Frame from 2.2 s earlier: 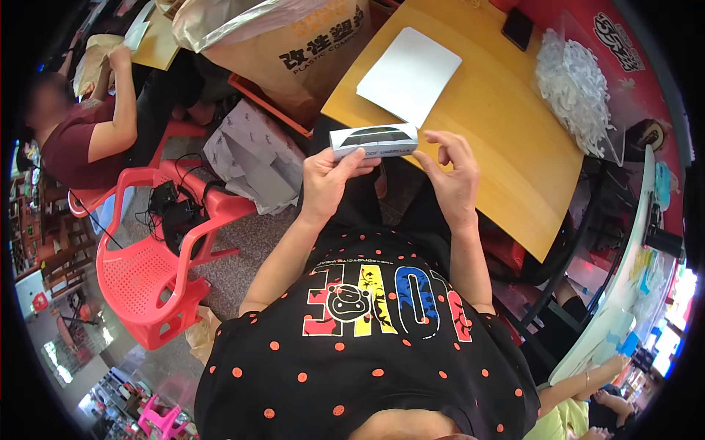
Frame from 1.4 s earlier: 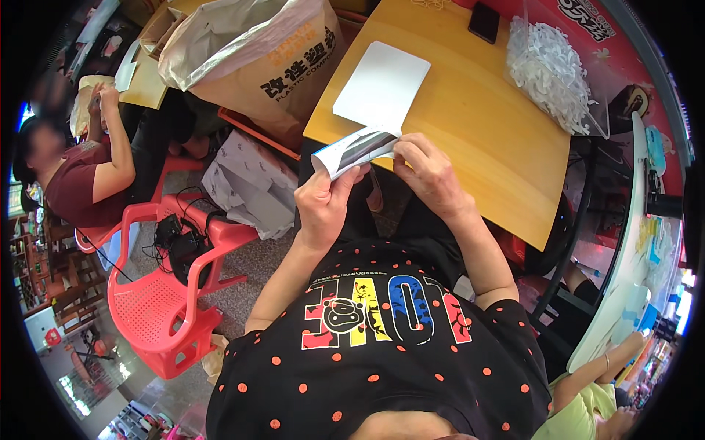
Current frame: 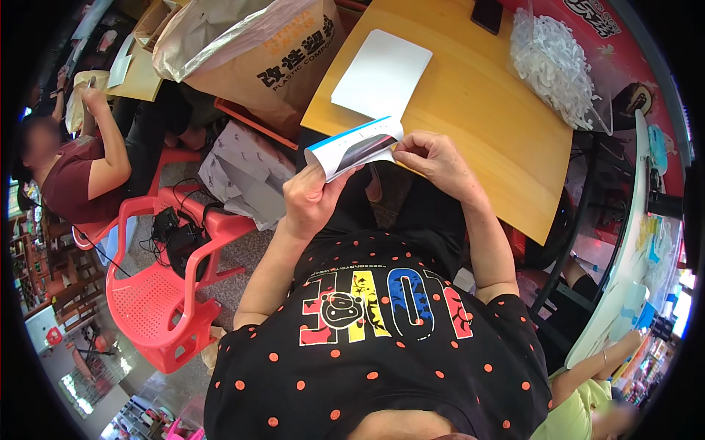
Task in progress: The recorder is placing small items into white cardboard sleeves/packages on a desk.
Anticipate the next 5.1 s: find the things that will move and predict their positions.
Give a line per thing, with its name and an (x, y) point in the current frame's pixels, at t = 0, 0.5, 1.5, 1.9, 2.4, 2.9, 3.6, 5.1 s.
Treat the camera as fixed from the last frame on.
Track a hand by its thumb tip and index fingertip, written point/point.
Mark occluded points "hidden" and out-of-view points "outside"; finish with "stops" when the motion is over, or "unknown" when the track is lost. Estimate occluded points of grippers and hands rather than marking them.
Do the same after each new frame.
white printed umbrella sleeve: (355, 147) (347, 147) (352, 138) (352, 130) (365, 124) (377, 127) (378, 137) hidden
white printed umbrella sleeve: (382, 74) (382, 74) (382, 74) (382, 74) (382, 74) (382, 74) (382, 74) (357, 145)
left hand: (352, 169)/(348, 155) (345, 169)/(341, 155) (346, 158)/(348, 142) (325, 135)/(337, 130) (342, 131)/(353, 128) (365, 134)/(369, 129) (336, 137)/(342, 140) (332, 125)/(342, 110)
right hand: (402, 155)/(401, 161) (412, 153)/(410, 158) (532, 118)/(521, 113) (538, 59)/(539, 55) (418, 125)/(420, 126) (393, 129)/(395, 121) (419, 131)/(407, 146) (409, 178)/(404, 170)

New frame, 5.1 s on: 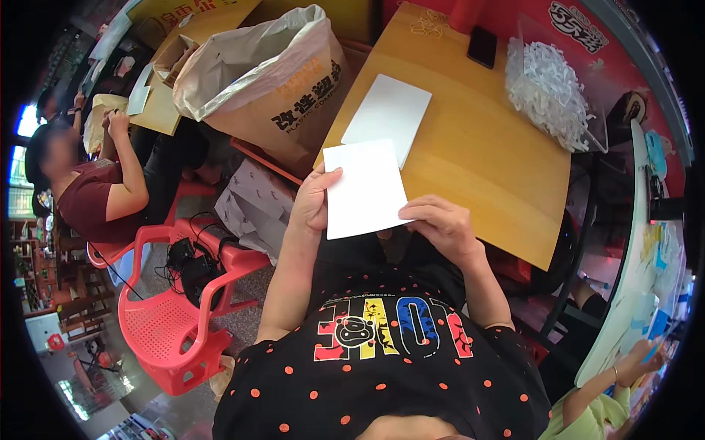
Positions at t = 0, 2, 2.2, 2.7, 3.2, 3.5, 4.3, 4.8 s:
white printed umbrella sleeve: (365, 188) (383, 194) (384, 195) (382, 197) (382, 198) (379, 199) (371, 197) (369, 189)
left hand: (341, 170)/(350, 155) (367, 212)/(373, 202) (366, 212)/(374, 203) (363, 207)/(376, 201) (367, 209)/(374, 201) (362, 208)/(371, 202) (365, 214)/(368, 202) (367, 209)/(369, 196)
right hand: (412, 218)/(407, 211) (414, 191)/(418, 189) (415, 192)/(416, 189) (415, 191)/(414, 190) (415, 190)/(412, 190) (411, 192)/(409, 190) (414, 208)/(415, 204) (412, 199)/(412, 195)

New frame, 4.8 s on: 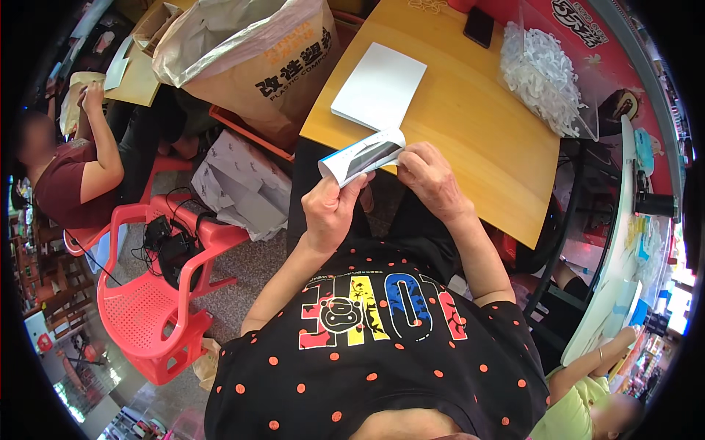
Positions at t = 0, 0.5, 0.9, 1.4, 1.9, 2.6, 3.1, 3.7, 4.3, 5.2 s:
white printed umbrella sleeve: (361, 156) (357, 159) (359, 157) (358, 158) (357, 155) (358, 158) (358, 156) (352, 145) (363, 132) (377, 138)
left hand: (360, 176)/(361, 163) (354, 178)/(355, 166) (355, 176)/(355, 165) (357, 179)/(354, 169) (353, 177)/(349, 165) (356, 179)/(352, 167) (355, 176)/(350, 165) (343, 161)/(346, 151) (337, 134)/(351, 133) (373, 145)/(372, 138)
right hand: (405, 168)/(407, 163) (399, 166)/(403, 163) (408, 158)/(407, 157) (400, 164)/(401, 166) (404, 151)/(402, 150) (398, 159)/(399, 161) (408, 174)/(409, 166) (550, 77)/(548, 71) (406, 138)/(410, 136) (391, 143)/(394, 132)

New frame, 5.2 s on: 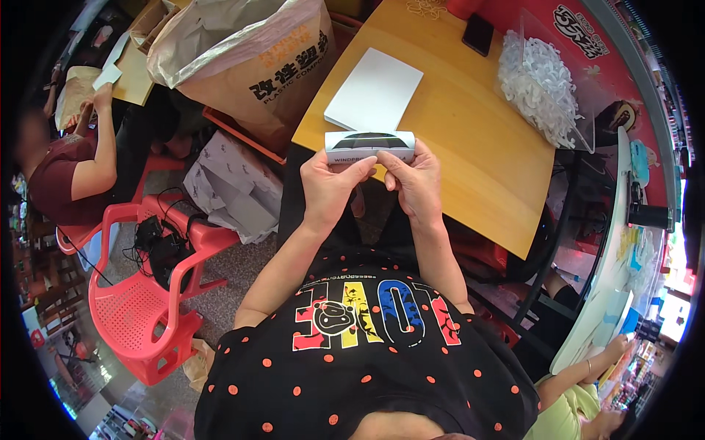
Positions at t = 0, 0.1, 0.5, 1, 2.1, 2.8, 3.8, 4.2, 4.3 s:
white printed umbrella sleeve: (370, 147) (371, 147) (375, 150) (349, 135) hidden hidden hidden hidden hidden
white printed umbrella sleeve: (373, 91) (373, 91) (373, 91) (373, 91) (362, 103) (360, 173) (371, 161) stops
left hand: (366, 155)/(365, 147) (368, 156)/(364, 148) (347, 144)/(363, 150) (309, 138)/(310, 145) (299, 139)/(324, 143) (338, 179)/(357, 170) (344, 180)/(355, 165) (344, 173)/(351, 167) (344, 172)/(352, 167)
right hand: (383, 153)/(387, 142) (384, 152)/(387, 143) (413, 144)/(400, 146) (436, 140)/(419, 141) (386, 146)/(385, 139) (412, 167)/(404, 167) (409, 163)/(409, 162) stops

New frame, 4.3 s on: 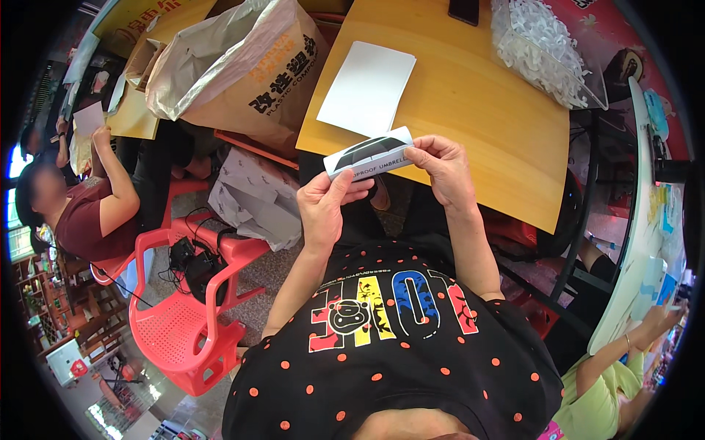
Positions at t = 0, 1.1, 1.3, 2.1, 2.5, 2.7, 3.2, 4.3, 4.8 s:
left hand: (346, 171)/(355, 164) (354, 170)/(365, 163) (347, 166)/(360, 160) (363, 179)/(365, 169) (363, 178)/(364, 165) (363, 179)/(364, 166) (363, 185)/(361, 171) (362, 191)/(358, 176) (345, 172)/(354, 163)
right hand: (410, 151)/(407, 148) (411, 149)/(410, 145) (407, 151)/(406, 147) (410, 171)/(413, 166) (409, 172)/(411, 167) (408, 170)/(410, 166) (405, 174)/(413, 166) (402, 197)/(403, 201) (568, 53)/(558, 48)

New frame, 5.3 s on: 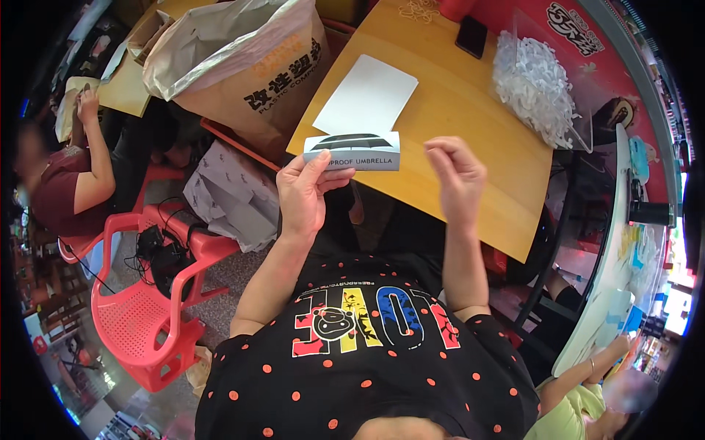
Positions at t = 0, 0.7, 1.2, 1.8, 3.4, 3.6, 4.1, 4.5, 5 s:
white printed umbrella sleeve: (352, 152) (364, 159) (358, 163) (375, 169) hidden hidden hidden hidden hidden
white printed umbrella sleeve: (366, 97) (366, 97) (366, 97) (366, 97) (330, 176) (350, 189) (364, 182) (364, 184) (360, 181)
left hand: (322, 153)/(336, 152) (340, 165)/(351, 161) (335, 165)/(347, 162) (341, 168)/(360, 176) (309, 168)/(314, 146) (323, 203)/(345, 195) (317, 200)/(326, 188) (336, 200)/(349, 188) (339, 197)/(346, 188)
right hand: (430, 150)/(430, 148) (386, 168)/(387, 158) (397, 161)/(383, 163) (416, 164)/(404, 169) (387, 212)/(386, 207) (398, 183)/(391, 184) (404, 182)/(402, 180) (404, 183)/(405, 182) (398, 180)/(401, 175)

